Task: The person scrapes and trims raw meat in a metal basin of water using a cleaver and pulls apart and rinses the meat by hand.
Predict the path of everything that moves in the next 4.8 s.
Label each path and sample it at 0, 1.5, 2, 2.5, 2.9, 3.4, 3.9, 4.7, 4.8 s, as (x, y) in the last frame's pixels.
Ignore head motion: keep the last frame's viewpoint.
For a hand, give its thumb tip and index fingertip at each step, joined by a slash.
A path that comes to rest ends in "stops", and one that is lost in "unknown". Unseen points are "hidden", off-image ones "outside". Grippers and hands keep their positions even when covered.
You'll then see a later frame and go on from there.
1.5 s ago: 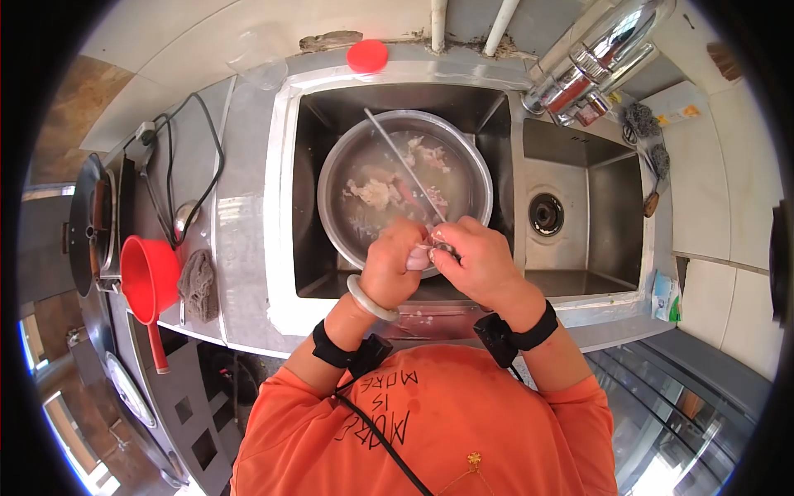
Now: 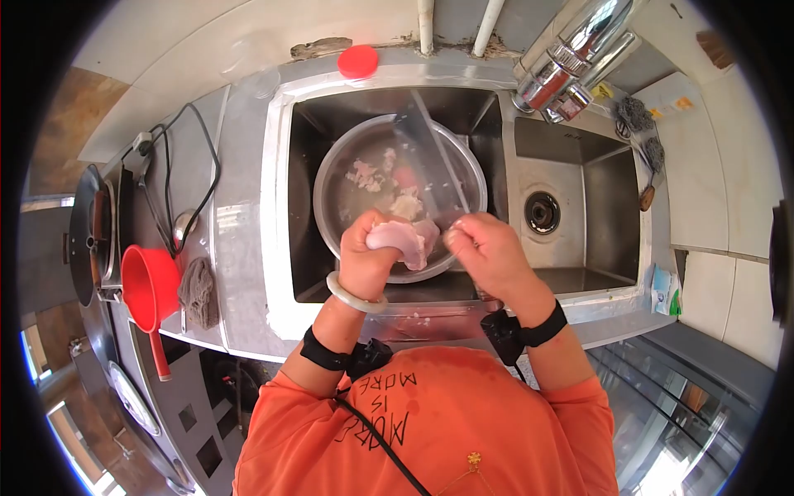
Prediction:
steel cleaver: (434, 161) (429, 168) (411, 171) (438, 171) (430, 163) (392, 243) (418, 242) (408, 228) (386, 236)
large piece of raw pink meat: (404, 241) (408, 232) (410, 234) (427, 255) (407, 247) (420, 234) (407, 238) (401, 241) (407, 222)
left hand: (396, 251)/(396, 235) (393, 231)/(382, 222) (431, 253)/(430, 243) (412, 250)/(427, 251) (385, 248)/(399, 225) (397, 246)/(409, 228) (387, 252)/(394, 238) (383, 243)/(391, 235) (384, 243)/(396, 233)
right hand: (457, 238)/(458, 231) (446, 236)/(449, 233) (443, 242)/(444, 240) (455, 234)/(459, 232) (485, 241)/(476, 215) (460, 277)/(462, 272) (479, 268)/(480, 266) (477, 270)/(475, 258) (463, 270)/(461, 258)

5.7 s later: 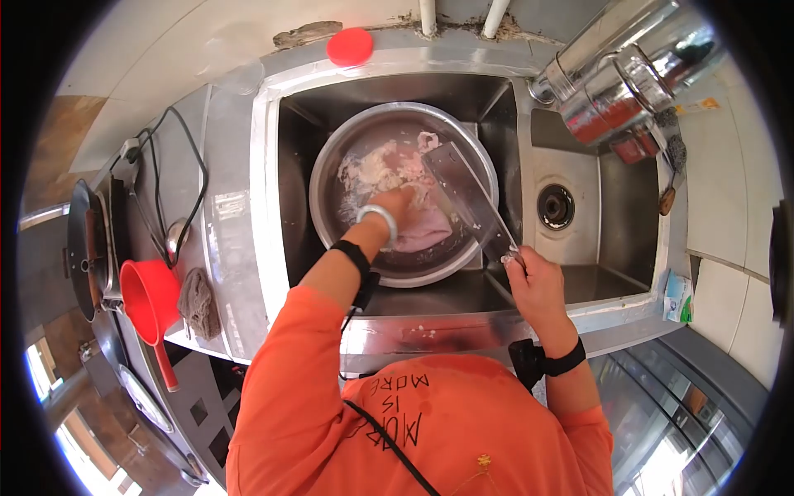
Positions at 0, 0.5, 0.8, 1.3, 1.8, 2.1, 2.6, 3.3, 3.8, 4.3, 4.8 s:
steel cleaver: (470, 202) (474, 208) (457, 226) (416, 302) (404, 346) (387, 348) (395, 365) (375, 339) (387, 312) (491, 227) (531, 239)
large piece of raw pink meat: (421, 226) (412, 225) (393, 221) (388, 311) (391, 235) (389, 240) (381, 253) (382, 237) (388, 236) (395, 234) (395, 234)
thin strip of fatty meat: hidden hidden hidden hidden hidden hidden hidden (334, 366) (341, 334) (354, 223) hidden
left hand: (414, 212)/(404, 199) (394, 215)/(385, 213) (372, 226)/(363, 235) (363, 330)/(367, 342) (367, 354)/(373, 364) (361, 355)/(365, 362) (356, 365)/(361, 369) (329, 368)/(342, 368) (335, 339)/(340, 347) (326, 219)/(353, 248) (380, 181)/(373, 166)
right hand: (510, 259)/(517, 265) (505, 263)/(508, 270) (487, 279)/(486, 287) (465, 340)/(460, 344) (460, 365)/(460, 366) (449, 367)/(457, 365) (449, 375)/(458, 364) (448, 362)/(452, 361) (460, 348)/(457, 351) (533, 298)/(525, 299) (554, 306)/(548, 302)

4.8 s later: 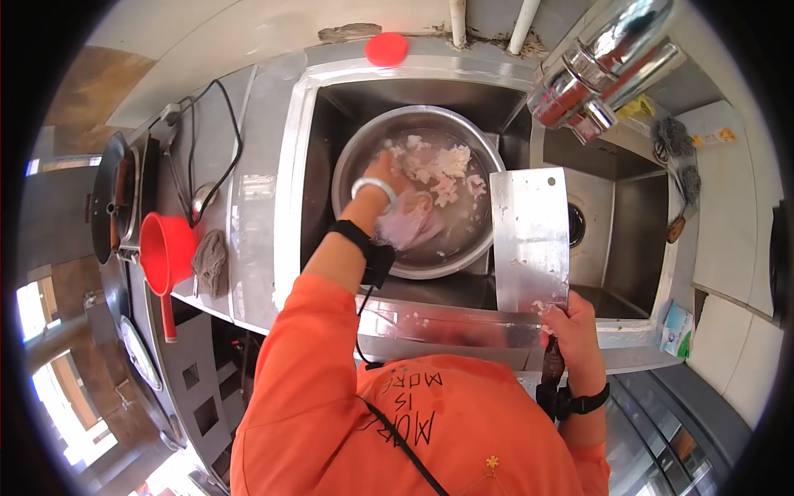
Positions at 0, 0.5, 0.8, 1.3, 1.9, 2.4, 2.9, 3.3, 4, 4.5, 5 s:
steel cleaver: (530, 241) (530, 229) (528, 235) (521, 230) (433, 261) (405, 268) (433, 183) (422, 175) (501, 180) (499, 180) (485, 182)
large piece of raw pink meat: (411, 222) (424, 206) (418, 200) (447, 205) (442, 247) (404, 256) (406, 291) (409, 290) (431, 221) (436, 230) (423, 220)
left hand: (400, 176)/(396, 162) (416, 167)/(413, 167) (392, 167)/(383, 165) (436, 183)/(446, 182) (420, 239)/(458, 240) (393, 258)/(424, 234) (404, 278)/(438, 248) (407, 280)/(441, 256) (404, 257)/(402, 251) (438, 220)/(440, 225) (425, 227)/(440, 209)
right hand: (544, 308)/(539, 304) (543, 294)/(539, 292) (543, 300)/(537, 297) (541, 296)/(541, 300) (504, 304)/(505, 297) (489, 314)/(486, 301) (471, 274)/(461, 243) (465, 255)/(465, 251) (515, 259)/(510, 250) (510, 248)/(513, 244) (498, 252)/(499, 250)

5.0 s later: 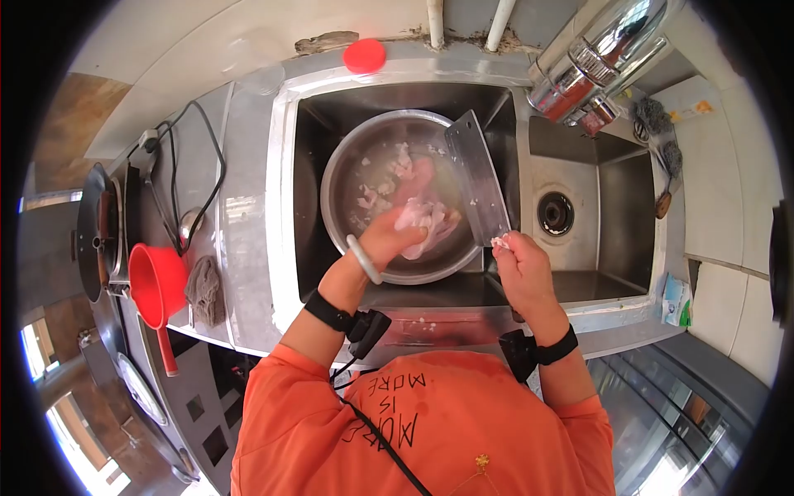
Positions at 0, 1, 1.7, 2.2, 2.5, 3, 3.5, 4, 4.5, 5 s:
steel cleaver: (478, 180) (487, 186) (407, 257) (413, 261) (452, 234) (428, 162) (429, 168) (474, 166) (482, 174) (482, 182)
large piece of raw pink meat: (423, 223) (437, 226) (426, 226) (411, 273) (407, 266) (428, 266) (418, 263) (392, 231) (422, 214) (429, 233)
left hand: (424, 231)/(435, 211) (435, 232)/(440, 214) (412, 220)/(440, 189) (396, 270)/(427, 233) (393, 266)/(421, 223) (415, 285)/(445, 239) (405, 272)/(436, 237) (397, 231)/(405, 215) (400, 193)/(399, 189) (410, 226)/(413, 209)
right hand: (498, 247)/(499, 245) (503, 249)/(508, 250) (488, 295)/(485, 283) (496, 305)/(493, 285) (511, 283)/(509, 271) (462, 256)/(453, 222) (470, 242)/(470, 238) (495, 231)/(497, 231) (495, 246)/(504, 242) (502, 245)/(507, 215)

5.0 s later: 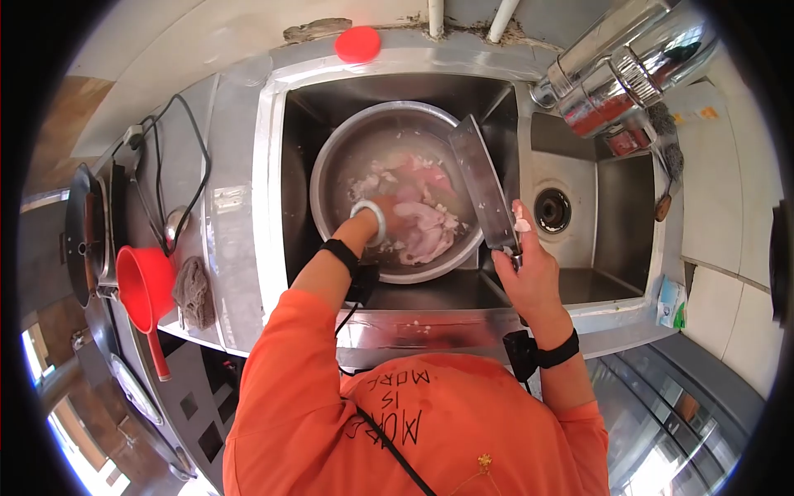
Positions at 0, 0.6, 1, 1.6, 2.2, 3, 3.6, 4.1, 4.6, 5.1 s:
steel cleaver: (483, 184) (441, 252) (448, 227) (401, 258) (446, 228) (477, 207) (471, 211) (480, 209) (444, 217) (411, 232)
large piece of raw pink meat: (423, 229) (410, 251) (398, 263) (403, 252) (397, 260) (400, 194) (401, 207) (415, 197) (386, 194) (368, 195)
left hand: (403, 222)/(406, 204) (405, 262)/(427, 238) (393, 277)/(418, 252) (400, 276)/(418, 264) (390, 276)/(422, 241) (409, 211)/(400, 187) (390, 220)/(386, 210) (417, 217)/(403, 210) (381, 220)/(385, 221) (373, 230)/(373, 232)
right hand: (503, 250)/(508, 219) (485, 289)/(487, 282) (502, 276)/(500, 272) (482, 299)/(481, 289) (488, 273)/(489, 264) (507, 268)/(512, 267) (505, 271)/(512, 273) (509, 266)/(517, 270) (472, 257)/(471, 264) (442, 259)/(441, 266)

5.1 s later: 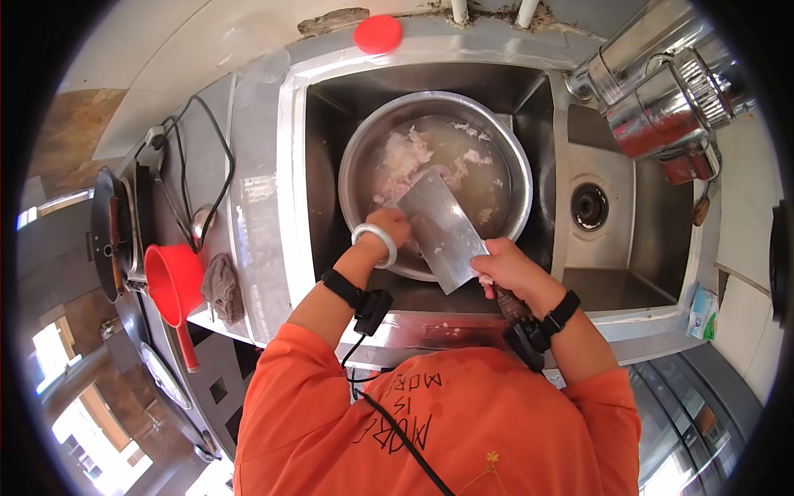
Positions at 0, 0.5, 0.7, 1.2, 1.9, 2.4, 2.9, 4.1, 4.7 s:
steel cleaver: (442, 231) (418, 233) (415, 243) (503, 200) (506, 206) (491, 209) (496, 213) (445, 224) (440, 234)
large piece of raw pink meat: (398, 190) (398, 183) (398, 180) (397, 171) (426, 185) (431, 196) (446, 200) hidden hidden
left hand: (403, 226)/(404, 228) (380, 229)/(379, 229) (371, 224)/(371, 226) (414, 202)/(414, 202) (419, 190)/(407, 175) (435, 206)/(421, 204) (430, 223)/(425, 214) (405, 224)/(402, 227) (395, 226)/(387, 236)
right hand: (473, 260)/(472, 267) (450, 261)/(455, 269) (449, 271)/(453, 280) (522, 253)/(521, 260) (531, 264)/(524, 266) (517, 266)/(510, 266) (519, 267)/(513, 266) (483, 268)/(482, 274) (483, 283)/(483, 291)

